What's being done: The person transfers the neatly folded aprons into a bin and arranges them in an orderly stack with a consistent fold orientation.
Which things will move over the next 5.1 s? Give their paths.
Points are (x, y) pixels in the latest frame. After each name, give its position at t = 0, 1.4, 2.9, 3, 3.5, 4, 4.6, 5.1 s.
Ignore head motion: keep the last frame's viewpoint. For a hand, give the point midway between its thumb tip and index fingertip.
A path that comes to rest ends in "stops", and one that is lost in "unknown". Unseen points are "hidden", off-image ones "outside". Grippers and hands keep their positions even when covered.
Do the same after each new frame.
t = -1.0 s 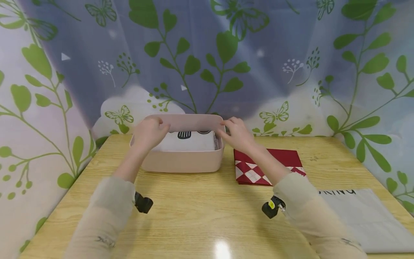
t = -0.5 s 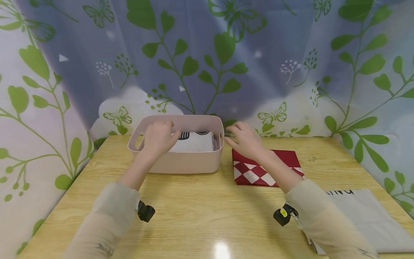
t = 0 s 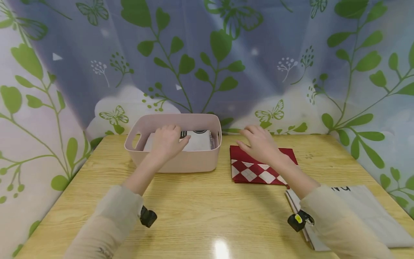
left hand: (186, 137) (222, 141) (245, 150) (244, 150) (240, 150) stops
right hand: (237, 137) (275, 145) (293, 153) (292, 153) (291, 151) (292, 152) stops

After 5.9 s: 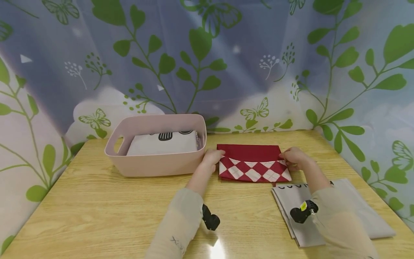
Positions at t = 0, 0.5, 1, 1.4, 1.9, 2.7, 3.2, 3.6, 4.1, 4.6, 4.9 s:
red apron with white diamond pattern: (252, 162) (255, 161) (259, 160) (264, 159) (269, 160) (269, 159) (263, 155) (257, 151) (245, 146) (234, 145) (227, 145)
left hand: (224, 151) (226, 152) (227, 151) (230, 148) (233, 148) (233, 144) (228, 139) (222, 136) (210, 131) (199, 130) (192, 130)
right hand: (275, 156) (279, 152) (282, 151) (287, 149) (292, 150) (295, 151) (290, 149) (287, 145) (276, 139) (266, 137) (260, 137)

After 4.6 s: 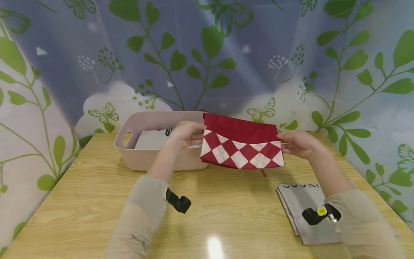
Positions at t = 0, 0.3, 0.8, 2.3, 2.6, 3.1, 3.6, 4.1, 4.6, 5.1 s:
red apron with white diamond pattern: (242, 142) (235, 143) (220, 141) (185, 129) (176, 129) (162, 128) (154, 127) (152, 124) (153, 127) (166, 139)
left hand: (207, 127) (201, 127) (189, 127) (164, 118) (158, 117) (146, 117) (140, 116) (137, 114) (136, 117) (134, 119)
right hand: (273, 136) (267, 136) (255, 134) (232, 124) (226, 122) (216, 120) (209, 118) (204, 118) (202, 121) (206, 120)

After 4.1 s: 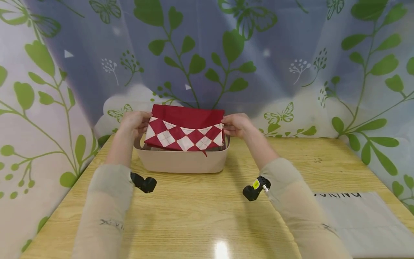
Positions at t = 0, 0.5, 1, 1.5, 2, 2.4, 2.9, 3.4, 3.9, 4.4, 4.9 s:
red apron with white diamond pattern: (186, 129) (185, 132) (196, 144) stops
left hand: (155, 116) (154, 119) (152, 121) (160, 121) (174, 127) (186, 124) (192, 127) (192, 128) (196, 131) (209, 137) (224, 143)
right hand: (221, 121) (219, 124) (222, 123) (228, 122) (232, 128) (241, 131) (250, 132) (255, 135) (265, 140) (276, 144) (288, 149)

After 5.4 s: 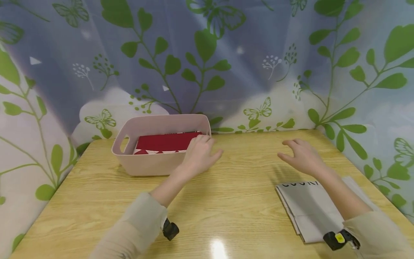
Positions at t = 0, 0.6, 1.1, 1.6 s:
left hand: (218, 147) (237, 153) (251, 164) (265, 174)
right hand: (277, 147) (287, 151) (300, 154) (312, 158)

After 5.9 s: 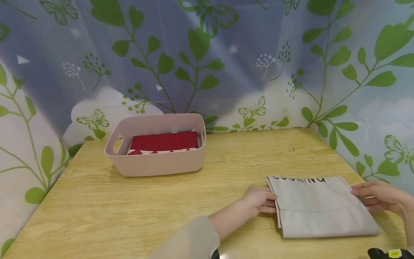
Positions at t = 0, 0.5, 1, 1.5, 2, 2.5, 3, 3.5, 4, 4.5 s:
light gray apron with black lettering: (318, 205) (305, 199) (289, 193) (270, 186) (256, 185) (247, 183) (244, 184) (237, 181) (227, 176) (217, 170)
left hand: (274, 192) (261, 186) (246, 179) (230, 175) (218, 173) (210, 172) (205, 173) (196, 168) (183, 164) (174, 158)

